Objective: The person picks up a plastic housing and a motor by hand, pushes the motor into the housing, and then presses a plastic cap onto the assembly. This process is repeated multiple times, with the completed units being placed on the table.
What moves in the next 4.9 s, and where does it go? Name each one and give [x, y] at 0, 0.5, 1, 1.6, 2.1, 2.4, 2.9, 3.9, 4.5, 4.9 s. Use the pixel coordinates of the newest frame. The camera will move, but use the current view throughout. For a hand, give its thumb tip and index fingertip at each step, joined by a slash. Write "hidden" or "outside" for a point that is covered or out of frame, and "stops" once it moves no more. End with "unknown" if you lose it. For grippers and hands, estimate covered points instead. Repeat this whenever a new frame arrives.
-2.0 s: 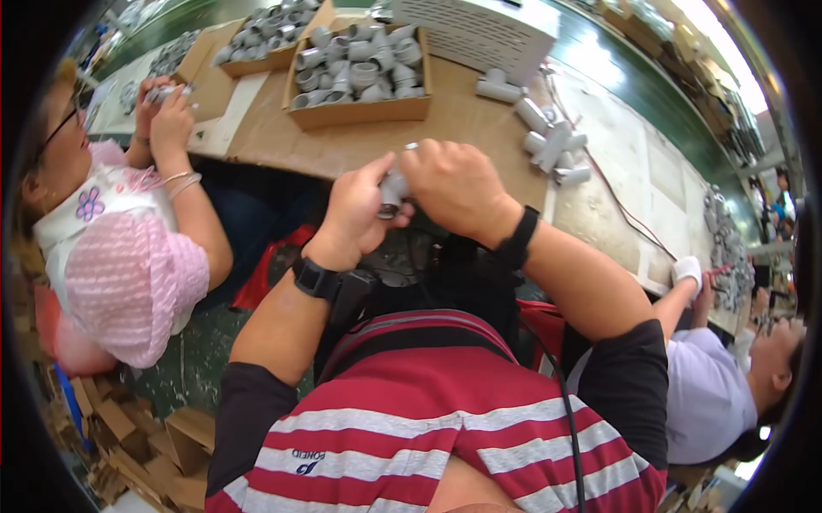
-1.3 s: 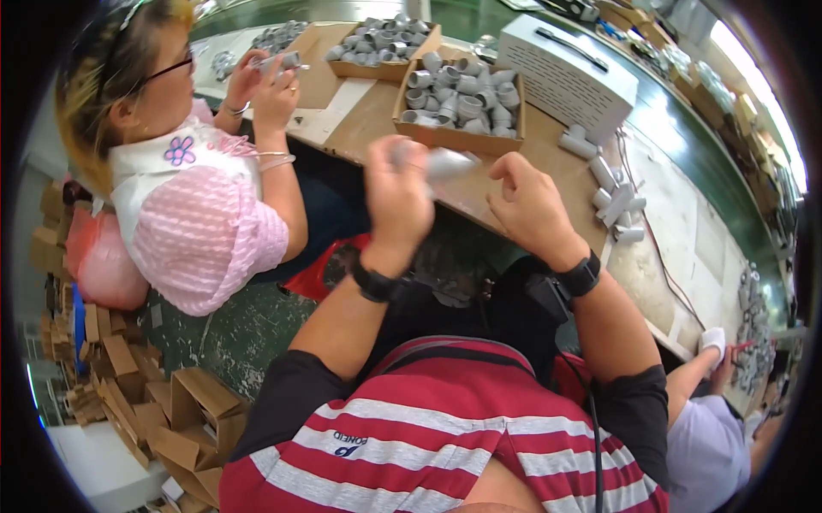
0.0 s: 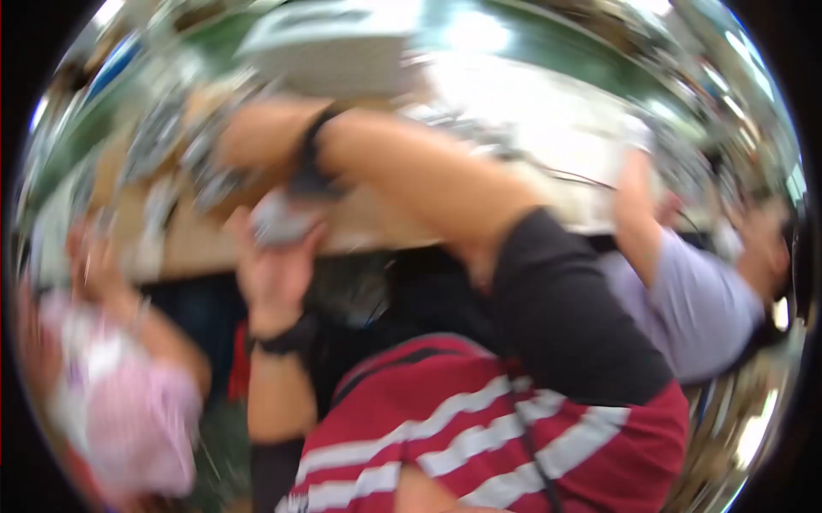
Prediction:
gray T-shaped plastic housing: [283, 218] [418, 161] [356, 210] [354, 216] [337, 217] [333, 218] [324, 221] [270, 281] [177, 289] [142, 217]
gray conical plastic cap: hidden [498, 130] [409, 185] [399, 200] [382, 192] [376, 200] [368, 207] [306, 264] [181, 254] [164, 210]
cardboard box of gray caps: [233, 153] [233, 153] [233, 153] [233, 153] [233, 153] [233, 153] [233, 153] [233, 153] [249, 156] [253, 133]
left hand: [233, 219]/[273, 194] [440, 193]/[416, 136] [359, 230]/[350, 184] [348, 228]/[319, 187] [326, 203]/[334, 186] [325, 204]/[332, 187] [324, 209]/[323, 190] [249, 293]/[222, 286] [179, 288]/[161, 285] [148, 222]/[138, 225]
right hand: [259, 169]/[249, 164] [489, 154]/[488, 113] [412, 203]/[403, 175] [401, 224]/[392, 196] [386, 217]/[371, 185] [378, 224]/[365, 194] [363, 235]/[353, 217] [301, 281]/[294, 268] [265, 228]/[282, 217] [300, 181]/[310, 162]

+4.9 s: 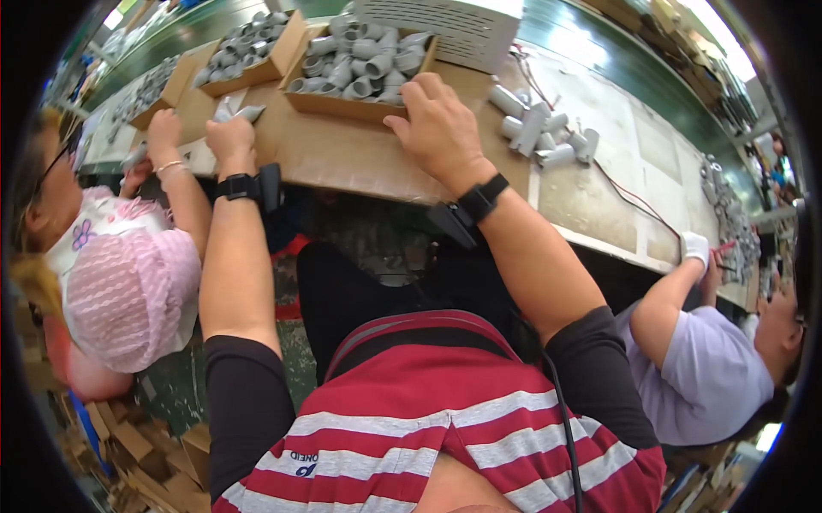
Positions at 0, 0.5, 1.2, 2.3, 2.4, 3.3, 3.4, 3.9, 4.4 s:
gray T-shaped plastic housing: [529, 130] [524, 127] [320, 183] [375, 173] [374, 175] [394, 162] [390, 159] [402, 148] [415, 143]
gray conical plastic cap: hidden hidden hidden [416, 166] [414, 168] [441, 164] [440, 159] [455, 152] [455, 158]
left hand: [234, 116]/[222, 117] [432, 167]/[422, 131] [305, 174]/[336, 164] [373, 163]/[393, 154] [371, 163]/[393, 157] [391, 155]/[407, 149] [393, 152]/[407, 145] [402, 150]/[405, 130] [428, 158]/[419, 124]
right hand: [402, 110]/[417, 97] [519, 142]/[535, 107] [376, 70]/[357, 53] [424, 178]/[401, 153] [422, 181]/[396, 158] [436, 186]/[425, 151] [433, 183]/[425, 149] [447, 161]/[445, 139] [460, 140]/[450, 153]

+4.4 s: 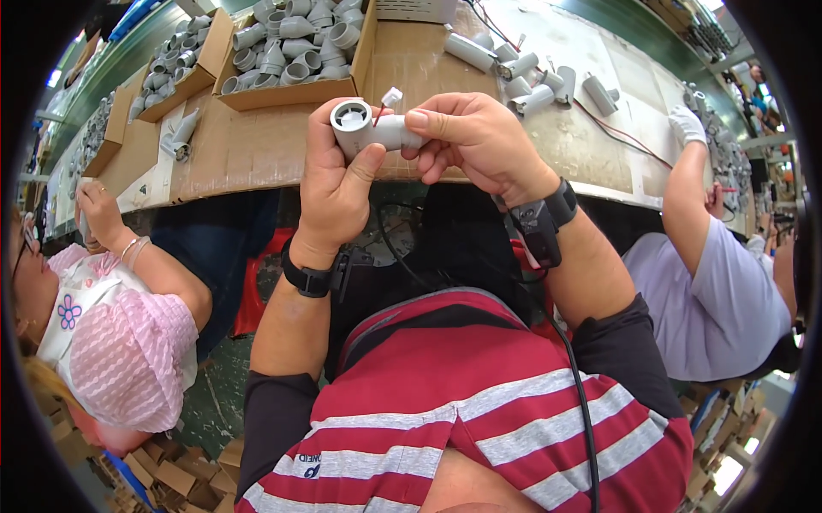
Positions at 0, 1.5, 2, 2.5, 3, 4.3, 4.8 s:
gray T-shaped plastic housing: [358, 128] [359, 146] [181, 165] [191, 146] [191, 146] hidden hidden
gray conical plastic cap: [414, 132] [395, 148] [206, 148] [209, 125] [209, 125] hidden hidden
gray T-shaped plastic housing: [470, 51] [470, 51] [470, 51] [457, 54] [302, 160] [381, 136] [346, 157]
gray conical plastic cap: hidden hidden hidden hidden [334, 40] [431, 121] [374, 170]
left hand: [378, 143]/[359, 104] [367, 152]/[361, 139] [180, 149]/[171, 168] [355, 155]/[340, 140] [282, 156]/[303, 132] [394, 128]/[393, 114] [344, 141]/[358, 149]
right hand: [413, 112]/[406, 129] [397, 166]/[399, 144] [401, 162]/[398, 133] [463, 63]/[459, 34] [333, 41]/[335, 13] [426, 132]/[423, 106] [376, 175]/[365, 145]

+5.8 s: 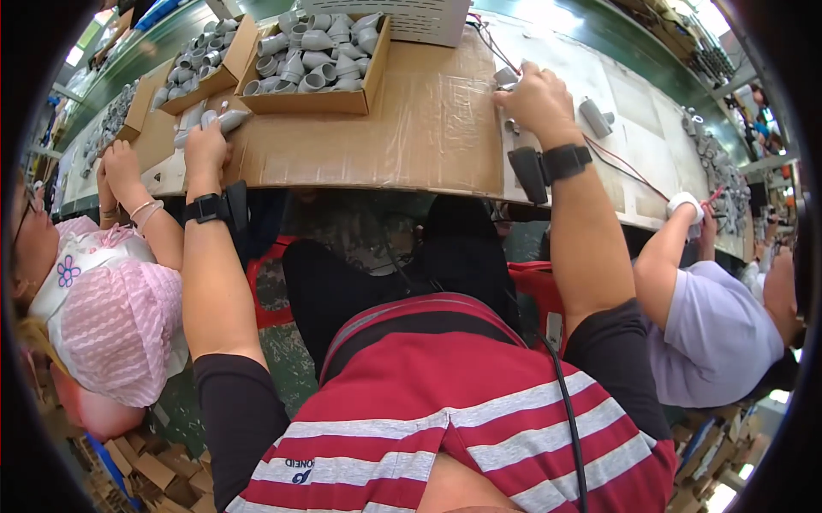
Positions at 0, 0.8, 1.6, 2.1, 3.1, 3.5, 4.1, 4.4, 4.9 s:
gray T-shaped plastic housing: [509, 80] [385, 159] [308, 182] [341, 168] [370, 171] [380, 158] [372, 160] [285, 157] [217, 123]
gray conical plastic cap: hidden hidden [311, 51] [387, 161] [413, 170] [423, 160] [395, 173] [327, 159] [235, 141]
gray T-shaped plastic housing: hidden [501, 139] [501, 139] [501, 139] [501, 139] [501, 139] [501, 139] [501, 139] [523, 125]
left hand: [213, 119]/[216, 131] [327, 140]/[383, 131] [269, 181]/[282, 171] [328, 171]/[332, 145] [371, 161]/[381, 158] [385, 146]/[393, 144] [359, 157]/[348, 164] [268, 150]/[271, 158] [221, 122]/[207, 133]
right hand: [498, 95]/[521, 72] [383, 190]/[370, 142] [289, 75]/[310, 57] [375, 180]/[372, 157] [405, 188]/[406, 165] [409, 180]/[411, 157] [388, 189]/[384, 177] [343, 192]/[347, 180] [514, 133]/[537, 108]

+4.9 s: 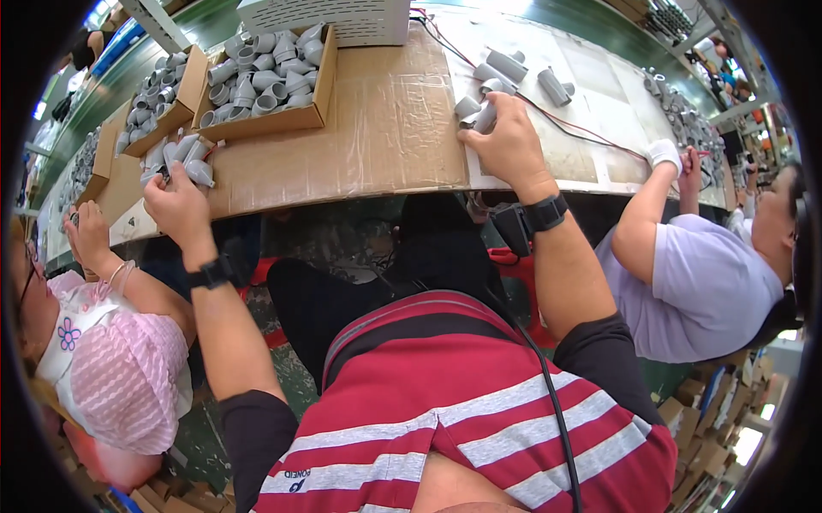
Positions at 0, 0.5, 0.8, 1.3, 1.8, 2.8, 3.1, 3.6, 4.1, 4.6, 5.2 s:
gray T-shaped plastic housing: [483, 118] [265, 225] [243, 221] [287, 184] [321, 168] [393, 150] [232, 193] [199, 176] [186, 177] stops
gray conical plastic cap: hidden hidden hidden [343, 150] [372, 152] [286, 177] [265, 184] [223, 161] [205, 167] stops
gray T-shaped plastic housing: hidden [494, 91] [494, 91] [494, 91] [494, 91] [494, 91] [494, 91] [494, 91] [494, 91] [493, 87] [310, 185]
cardboard box of gray caps: [267, 83] [267, 83] [267, 83] [267, 83] [267, 83] [267, 83] [267, 83] [264, 85] [297, 76] [299, 84] [299, 84]
left hand: [183, 158]/[172, 171] [244, 188]/[294, 181] [217, 197]/[260, 187] [274, 170]/[287, 160] [329, 162]/[314, 150] [406, 169]/[377, 139] [231, 206]/[192, 195] [215, 179]/[185, 156] [268, 144]/[220, 119] [349, 154]/[328, 117] [265, 182]/[288, 162]
right hand: [477, 125]/[497, 96] [299, 177]/[288, 120] [252, 58]/[269, 40] [316, 160]/[310, 142] [355, 154]/[354, 146] [412, 183]/[408, 168] [318, 207]/[310, 181] [288, 124]/[288, 99] [339, 114]/[347, 101] [498, 86]/[513, 65] [307, 109]/[316, 102]

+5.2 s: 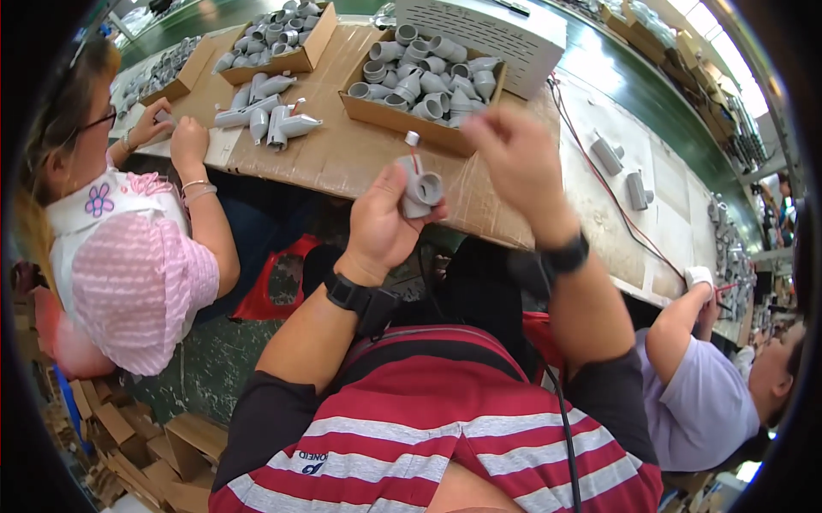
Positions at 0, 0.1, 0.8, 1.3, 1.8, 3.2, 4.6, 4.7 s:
gray T-shaped plastic housing: [419, 187] [413, 183] [407, 171] [436, 200] [434, 210] [425, 226] [315, 116] [315, 116]
gray conical plastic cap: hidden hidden [470, 144] [483, 204] [469, 207] hidden [323, 132] [323, 132]
gray T-shaped plastic housing: hidden hidden hidden hidden [605, 174] [605, 174] [490, 189] [430, 170]
left hand: [394, 168]/[420, 160] [391, 162]/[418, 155] [404, 173]/[411, 151] [441, 200]/[447, 176] [445, 209]/[445, 195] [433, 202]/[438, 218] [480, 200]/[475, 171] [463, 187]/[459, 158]
right hand: [468, 125]/[472, 121] [461, 60]/[471, 43] [469, 166]/[470, 134] [477, 218]/[471, 201] [479, 200]/[473, 212] [446, 233]/[454, 223] [510, 208]/[526, 185] [482, 191]/[487, 167]

